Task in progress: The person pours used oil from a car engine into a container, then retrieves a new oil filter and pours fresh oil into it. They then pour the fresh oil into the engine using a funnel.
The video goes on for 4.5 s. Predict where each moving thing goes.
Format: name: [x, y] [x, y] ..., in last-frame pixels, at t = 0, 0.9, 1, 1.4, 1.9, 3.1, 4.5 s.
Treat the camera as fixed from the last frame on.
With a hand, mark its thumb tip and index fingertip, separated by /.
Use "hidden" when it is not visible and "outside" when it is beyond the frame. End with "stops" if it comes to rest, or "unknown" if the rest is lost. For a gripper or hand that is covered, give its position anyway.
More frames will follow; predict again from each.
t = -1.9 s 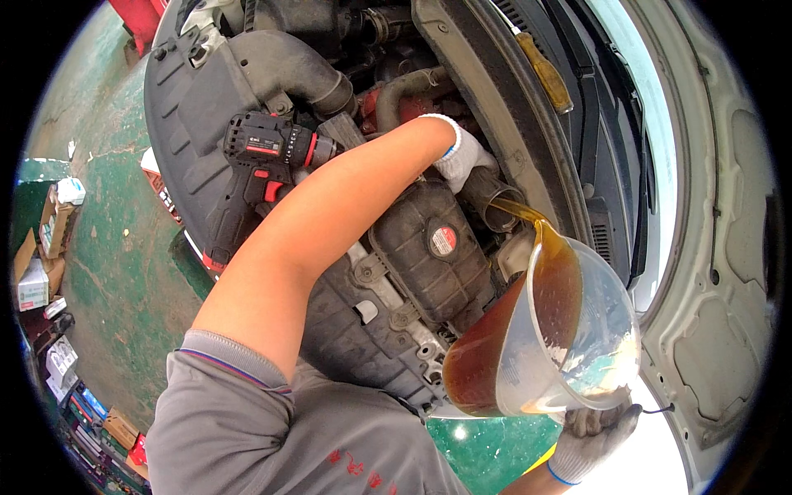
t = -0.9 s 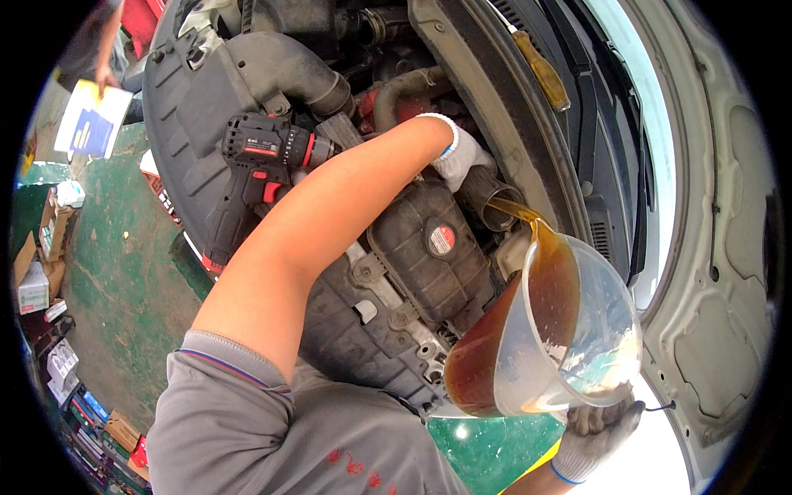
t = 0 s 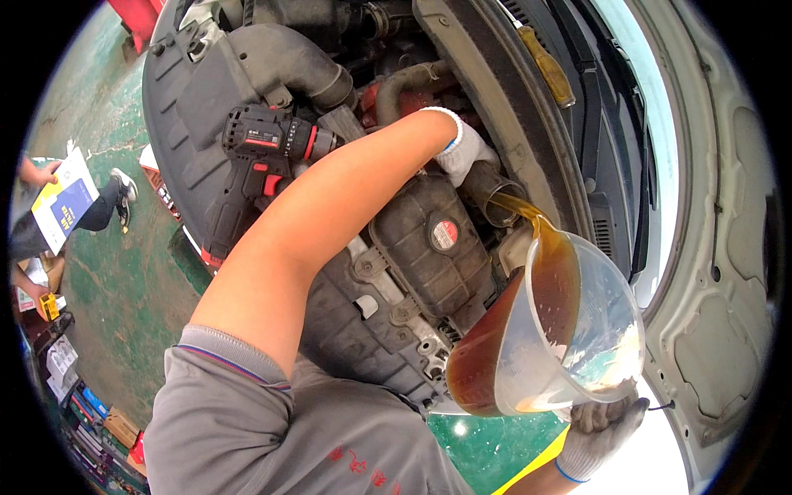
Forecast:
right hand: [643, 401]/[618, 394] [647, 392]/[621, 384] [647, 394]/[622, 385] [651, 390]/[621, 389] [651, 389]/[624, 398] [652, 387]/[626, 401] [658, 382]/[627, 396]

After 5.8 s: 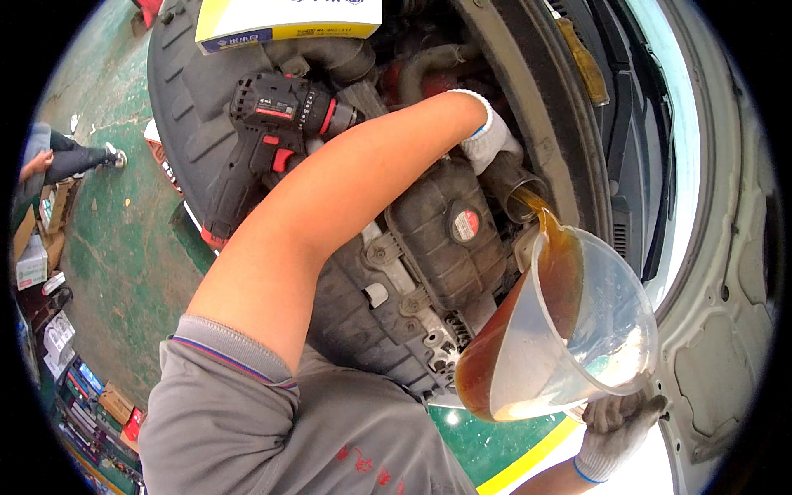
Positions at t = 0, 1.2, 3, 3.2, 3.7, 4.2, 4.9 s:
right hand: [666, 393]/[629, 399] [669, 394]/[635, 410] [676, 392]/[647, 401] [677, 386]/[645, 401] [678, 388]/[647, 395] [679, 383]/[644, 390] [682, 385]/[653, 382]

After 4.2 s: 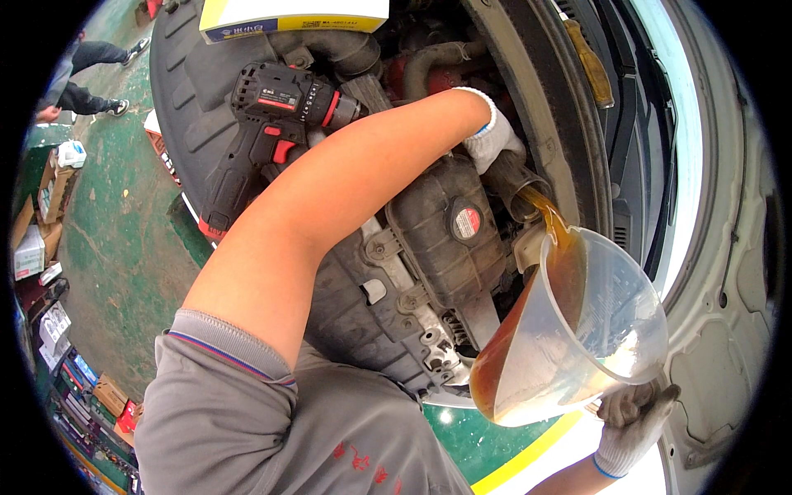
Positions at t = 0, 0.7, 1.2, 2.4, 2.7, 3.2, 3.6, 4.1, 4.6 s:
right hand: [676, 387]/[640, 394] [678, 390]/[649, 386] [681, 387]/[653, 384] [686, 381]/[655, 385] [688, 381]/[657, 385] [687, 372]/[655, 388] [690, 371]/[656, 382] [691, 371]/[663, 380] [696, 368]/[664, 380]

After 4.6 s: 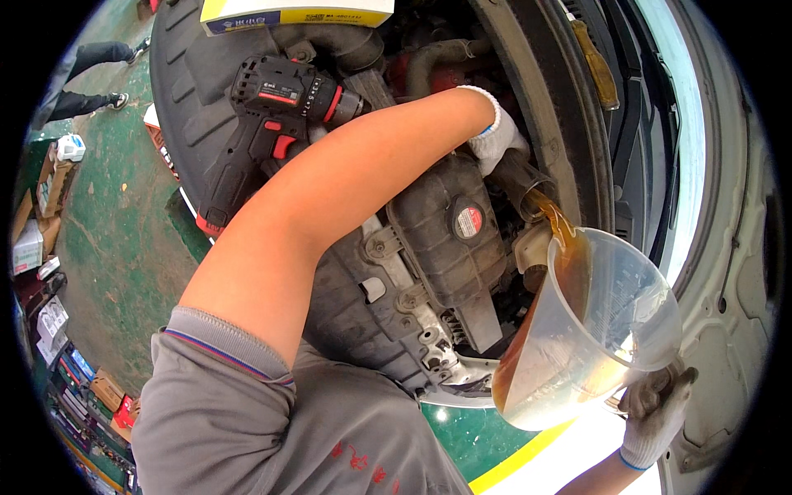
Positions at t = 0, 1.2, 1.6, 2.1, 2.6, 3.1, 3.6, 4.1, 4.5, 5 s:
right hand: [694, 372]/[663, 383] [701, 368]/[667, 386] [699, 363]/[669, 381] [699, 359]/[669, 385] [705, 362]/[673, 381] [703, 357]/[675, 374] [706, 360]/[678, 373] [704, 356]/[674, 375] stops

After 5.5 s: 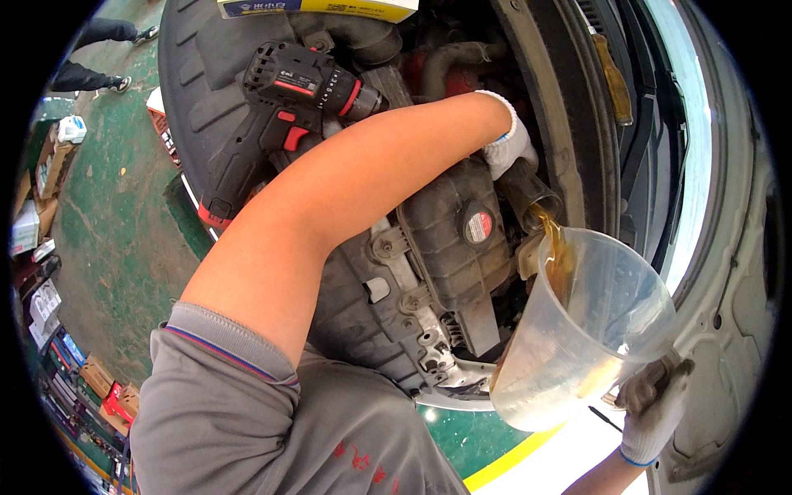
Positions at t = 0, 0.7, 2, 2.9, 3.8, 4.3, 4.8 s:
translucent plastic measuring jug: [582, 325] [562, 324] [563, 328] [541, 331] [562, 404] [525, 467] [460, 492]
left hand: [484, 177]/[526, 175] [482, 176]/[524, 174] [484, 176]/[525, 175] [487, 178]/[525, 176] [476, 183]/[510, 167] [474, 173]/[512, 138] [519, 250]/[552, 199]
right hand: [692, 369]/[659, 382] [654, 403]/[622, 415] [656, 407]/[616, 415] [647, 395]/[603, 404] outside/[565, 472] outside outside

